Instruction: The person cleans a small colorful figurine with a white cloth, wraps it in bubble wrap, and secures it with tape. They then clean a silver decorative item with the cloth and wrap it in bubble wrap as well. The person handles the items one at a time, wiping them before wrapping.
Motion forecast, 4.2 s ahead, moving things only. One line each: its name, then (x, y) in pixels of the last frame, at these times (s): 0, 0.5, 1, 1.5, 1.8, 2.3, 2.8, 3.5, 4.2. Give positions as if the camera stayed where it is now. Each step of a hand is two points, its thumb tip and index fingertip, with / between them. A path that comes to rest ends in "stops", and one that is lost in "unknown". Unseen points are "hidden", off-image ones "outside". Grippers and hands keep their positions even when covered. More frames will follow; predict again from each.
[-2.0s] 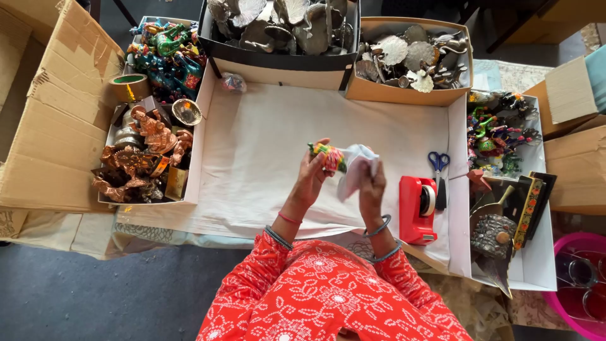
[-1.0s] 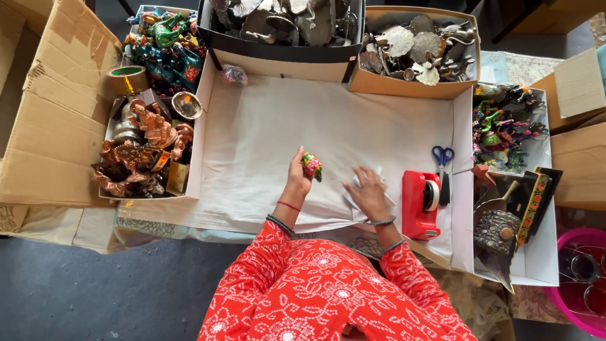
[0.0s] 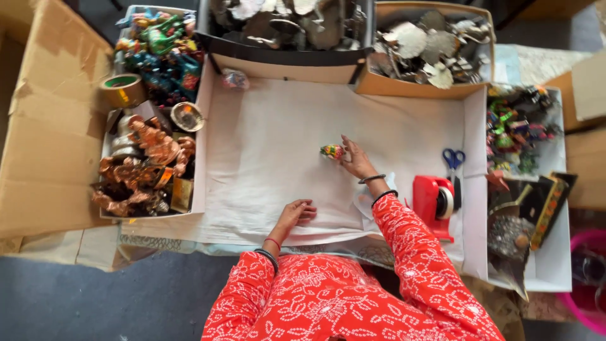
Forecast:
bubble wrap sheet: hidden hidden outside outside (462, 326) (427, 268) (362, 198) (335, 172) (322, 153)
left hand: (305, 202)/(312, 200) (317, 190)/(319, 189) (350, 200)/(351, 202) (449, 329)/(476, 309) (436, 319)/(452, 317) (415, 260)/(421, 255) (337, 181)/(341, 179) (314, 170)/(316, 158) (270, 143)/(256, 132)
right hand: (339, 163)/(341, 135) (375, 243)/(377, 235) (467, 330)/(480, 336) outside/(482, 337) (480, 328)/(486, 323) (455, 309)/(457, 310) (451, 251)/(450, 245) (374, 151)/(374, 153) (389, 142)/(389, 142)

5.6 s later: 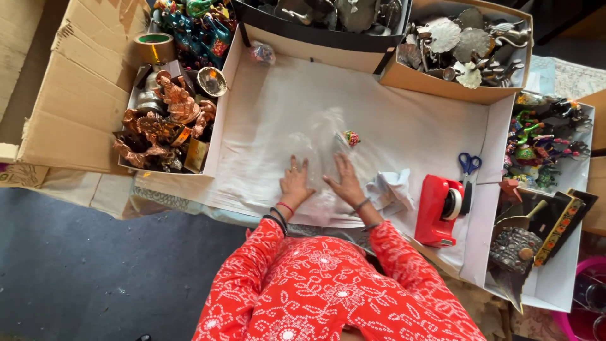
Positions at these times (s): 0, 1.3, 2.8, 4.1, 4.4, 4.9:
small colorful figurine: (351, 138) (363, 158) (329, 154) (326, 175) stops
bubble wrap sheet: (320, 161) (311, 167) (323, 160) (321, 182) (319, 188) (322, 188)
left hand: (314, 193)/(305, 158) (344, 194)/(346, 168) (335, 207)/(338, 191) (312, 189)/(311, 184) (312, 168)/(316, 156) (321, 204)/(319, 192)
right hand: (323, 178)/(336, 153) (363, 164)/(357, 145) (329, 165)/(330, 143) (340, 188)/(336, 180) (341, 205)/(330, 198) (322, 180)/(327, 158)

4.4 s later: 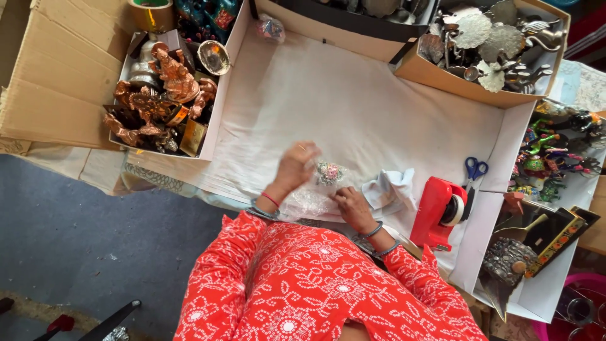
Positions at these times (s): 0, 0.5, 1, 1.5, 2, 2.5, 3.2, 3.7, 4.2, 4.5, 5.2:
small colorful figurine: (328, 172) (325, 172) (330, 166) (343, 159) (345, 160) (341, 156) (345, 144) (346, 144) (330, 136) (320, 127) (316, 127)
bubble wrap sheet: (320, 185) (323, 184) (323, 179) (337, 176) (330, 179) (335, 177) (346, 167) (344, 158) (332, 148) (326, 140) (330, 162)
left hand: (314, 164)/(320, 152) (320, 199)/(319, 187) (320, 163)/(314, 150) (338, 193)/(341, 171) (322, 152)/(320, 139) (341, 170)/(345, 158) (338, 156)/(343, 143) (344, 155)/(344, 137) (340, 150)/(332, 133) (329, 136)/(324, 122) (328, 140)/(317, 122)
right hand: (340, 203)/(330, 195) (323, 176)/(331, 153) (329, 178)/(337, 154) (348, 164)/(346, 151) (344, 167)/(345, 152) (345, 169)/(347, 134) (362, 164)/(369, 148) (345, 175)/(360, 155) (331, 188)/(332, 174) (369, 159)/(374, 141) (373, 169)/(363, 167)

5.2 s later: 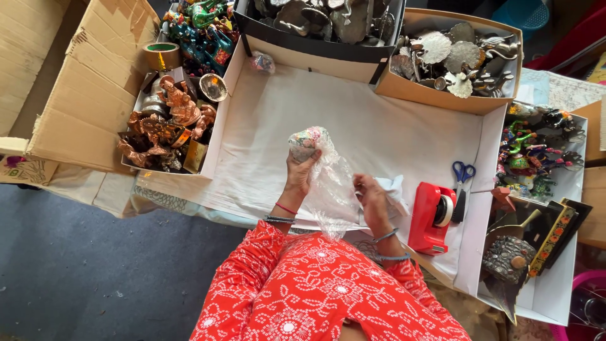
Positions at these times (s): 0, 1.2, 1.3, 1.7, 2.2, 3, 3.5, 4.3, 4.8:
small colorful figurine: (308, 141) (334, 160) (335, 161) (338, 168) hidden hidden hidden hidden hidden
bubble wrap sheet: (324, 172) (335, 188) (336, 187) (336, 192) (353, 162) (361, 155) (365, 170) (356, 189) (348, 192)
left hand: (320, 153)/(309, 138) (337, 175)/(333, 155) (334, 177)/(335, 151) (341, 175)/(344, 158) (325, 163)/(351, 168) (354, 192)/(351, 170) (352, 200)/(354, 181) (356, 213)/(354, 178) (354, 212)/(356, 179)
right hand: (365, 177)/(356, 177) (339, 188)/(337, 179) (338, 188)/(338, 175) (340, 190)/(338, 178) (353, 167)/(351, 165) (362, 155)/(360, 154) (368, 156)/(369, 157) (358, 170)/(352, 164) (354, 172)/(346, 173)

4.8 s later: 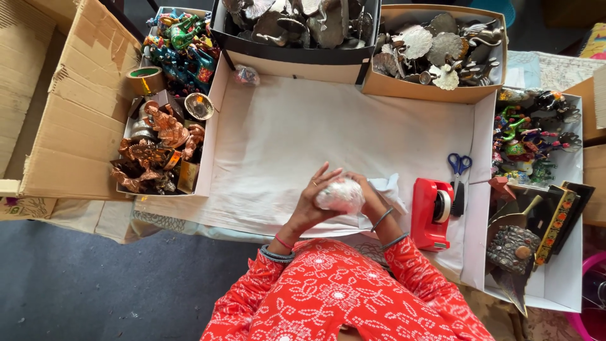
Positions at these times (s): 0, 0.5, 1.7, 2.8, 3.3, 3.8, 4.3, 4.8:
bubble wrap sheet: (341, 195) (337, 182) (325, 182) (354, 178) (350, 188) (348, 184) (319, 158) (331, 165)
left hand: (346, 215)/(344, 182) (343, 205)/(335, 172) (334, 197)/(325, 169) (342, 192)/(339, 156) (340, 194)/(344, 169) (345, 198)/(343, 173) (311, 163)/(312, 153) (316, 161)/(328, 161)
right hand: (347, 174)/(339, 175) (348, 178)/(352, 153) (329, 195)/(328, 164) (349, 176)/(332, 174) (341, 176)/(319, 179) (338, 185)/(332, 187) (345, 168)/(342, 163) (326, 179)/(340, 156)

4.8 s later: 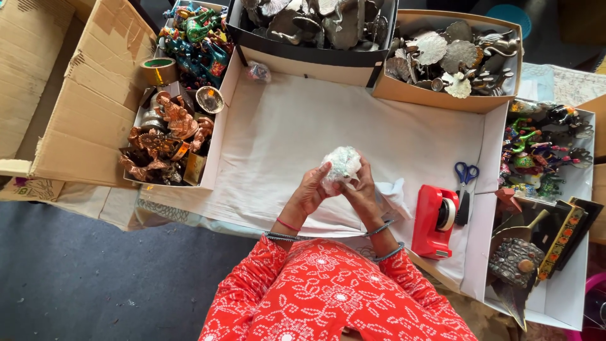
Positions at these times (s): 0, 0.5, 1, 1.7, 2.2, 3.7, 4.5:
bubble wrap sheet: (341, 168) (346, 166) (332, 165) (344, 172) (335, 169) (347, 177) (366, 181)
left hand: (326, 162)/(338, 163) (335, 169)/(339, 158) (332, 176)/(324, 155) (331, 174)/(330, 157) (330, 175)/(329, 162) (336, 184)/(342, 174) (358, 185)/(362, 177)
right hand: (335, 181)/(349, 159) (344, 183)/(349, 158) (345, 189)/(359, 164) (342, 172)/(350, 155) (361, 175)/(361, 167) (347, 188)/(353, 164) (454, 250)/(457, 249)

